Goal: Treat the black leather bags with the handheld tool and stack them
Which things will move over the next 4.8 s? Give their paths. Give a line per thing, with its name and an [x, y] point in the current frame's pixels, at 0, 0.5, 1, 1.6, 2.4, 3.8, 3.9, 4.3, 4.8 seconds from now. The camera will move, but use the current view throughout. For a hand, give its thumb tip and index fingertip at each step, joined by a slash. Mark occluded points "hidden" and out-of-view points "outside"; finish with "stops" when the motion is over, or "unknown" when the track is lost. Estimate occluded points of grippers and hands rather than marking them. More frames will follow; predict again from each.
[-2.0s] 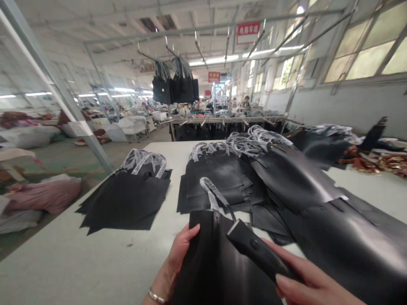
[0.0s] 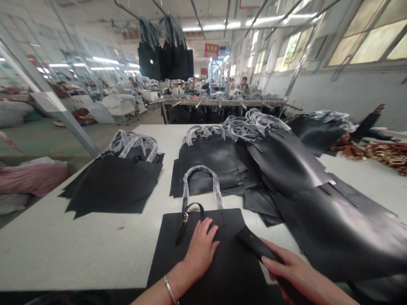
black handheld trimmer tool: [262, 252] [239, 235] [234, 227] [215, 230] [198, 239] [235, 229] [235, 229] [228, 232] [221, 230]
black leather bag with wrapped handle: [207, 258] [201, 258] [202, 258] [192, 261] [196, 256] [203, 254] [203, 254] [197, 256] [201, 256]
left hand: [214, 242]/[219, 229] [215, 243]/[214, 232] [215, 247]/[216, 234] [215, 265]/[218, 255] [221, 270]/[218, 266] [199, 193]/[199, 188] [196, 191]/[197, 189] [190, 216]/[191, 221] [202, 229]/[206, 226]
right hand: [258, 254]/[254, 238] [229, 230]/[227, 222] [226, 225]/[227, 215] [206, 229]/[207, 224] [193, 238]/[194, 232] [232, 240]/[235, 221] [233, 240]/[235, 222] [226, 243]/[225, 222] [217, 233]/[216, 220]

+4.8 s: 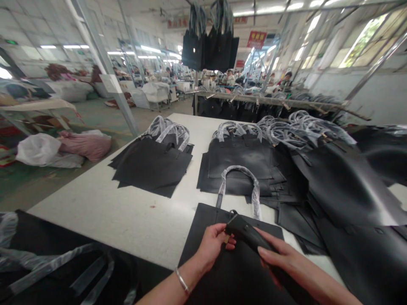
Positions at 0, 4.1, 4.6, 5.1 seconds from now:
black handheld trimmer tool: [258, 244] hidden hidden [323, 257]
black leather bag with wrapped handle: [229, 261] [168, 164] stops
black leather bag with wrapped handle: [240, 159] [240, 159] [237, 166] [242, 174]
bunch of black leather bags: hidden [240, 176] [237, 178] [239, 186]
left hand: [233, 234]/[235, 231] [238, 194]/[242, 174] [232, 175]/[239, 173] [222, 176]/[234, 174]

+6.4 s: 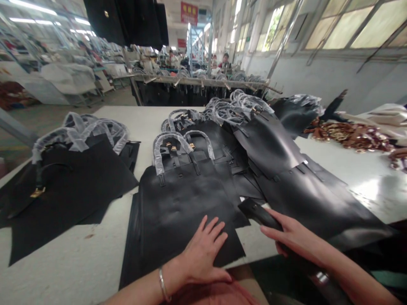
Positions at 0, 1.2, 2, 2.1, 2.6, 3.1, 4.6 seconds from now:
black handheld trimmer tool: [267, 220] [268, 228] [252, 208] [249, 207] [230, 201] [226, 203] [219, 209]
black leather bag with wrapped handle: [194, 212] [191, 215] [193, 220] [195, 220] [192, 225] [191, 229] [203, 235]
bunch of black leather bags: [197, 182] [183, 187] stops
left hand: [231, 281]/[230, 235] [231, 267]/[228, 235] [216, 217]/[216, 204] [209, 205]/[205, 188] [229, 244]/[223, 216] [228, 243]/[222, 218] [243, 239]/[244, 226]
right hand: [260, 226]/[256, 211] [259, 231]/[255, 221] [246, 214]/[246, 200] [244, 212]/[244, 199] [217, 195]/[216, 196] [211, 196]/[215, 201] [213, 212]/[212, 203]

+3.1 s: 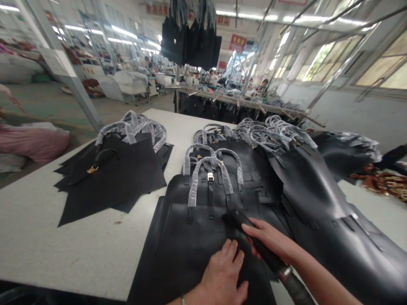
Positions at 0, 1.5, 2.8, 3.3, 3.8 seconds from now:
black handheld trimmer tool: [256, 239] [248, 243] [215, 242] [202, 240] [220, 226]
black leather bag with wrapped handle: [210, 252] [218, 264] [223, 262] [222, 258] [221, 255]
left hand: [250, 288]/[245, 253] [266, 291]/[269, 274] [265, 290]/[263, 287] unknown
right hand: [241, 224]/[242, 230] [243, 245]/[238, 231] [207, 244]/[204, 232] [193, 240]/[192, 235] [210, 228]/[212, 213]

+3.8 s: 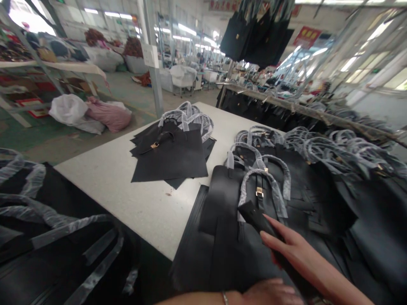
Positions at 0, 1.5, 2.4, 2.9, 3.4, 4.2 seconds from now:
black handheld trimmer tool: [268, 234] [274, 278] [274, 281] [274, 281] [282, 285] [290, 263]
black leather bag with wrapped handle: [254, 263] [262, 282] [260, 282] [255, 283] [258, 285] [268, 287]
left hand: outside [245, 231]/[240, 234] [245, 224]/[239, 226] [238, 225]/[237, 218] [244, 225]/[243, 226] [249, 234]/[246, 228]
right hand: [259, 232]/[256, 217] outside/[281, 268] outside/[281, 267] outside/[281, 266] outside/[287, 271] [291, 272]/[281, 243]

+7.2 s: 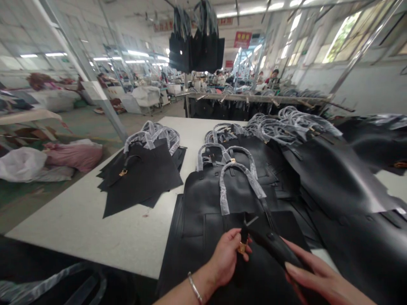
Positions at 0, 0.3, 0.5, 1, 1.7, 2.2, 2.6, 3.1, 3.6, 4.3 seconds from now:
black handheld trimmer tool: [275, 247] [282, 244] [276, 250] [281, 268] [308, 264] [360, 301] [368, 304] [285, 270] [280, 263] [255, 250]
black leather bag with wrapped handle: [251, 264] [250, 264] [251, 261] [251, 265] [248, 265] [243, 266] [236, 267] [229, 268] [226, 266] [223, 266]
left hand: [246, 234]/[250, 237] [245, 232]/[250, 235] [251, 243]/[253, 240] [259, 248]/[257, 238] [227, 225]/[223, 213] [226, 209]/[225, 212] unknown
right hand: [282, 259]/[270, 240] [286, 254]/[279, 236] [284, 261]/[276, 240] [292, 284]/[279, 258] [311, 270]/[306, 253] outside/[355, 285] outside/[362, 290] [288, 281]/[277, 262] [272, 261]/[272, 269] [244, 246]/[240, 236]

